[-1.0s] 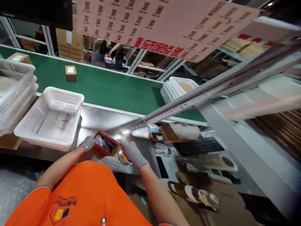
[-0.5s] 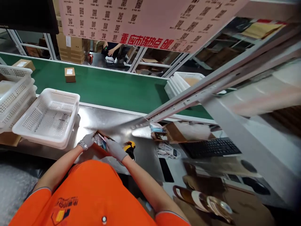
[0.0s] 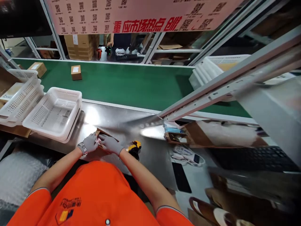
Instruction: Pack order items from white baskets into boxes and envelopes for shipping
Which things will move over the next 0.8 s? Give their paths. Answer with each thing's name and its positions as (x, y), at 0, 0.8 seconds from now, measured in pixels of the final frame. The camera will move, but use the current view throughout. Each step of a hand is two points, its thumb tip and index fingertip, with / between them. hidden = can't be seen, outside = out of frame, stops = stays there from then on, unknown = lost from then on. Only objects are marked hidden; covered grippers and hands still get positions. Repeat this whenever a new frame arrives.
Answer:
right hand: (100, 145)/(99, 145) (102, 138)/(99, 140)

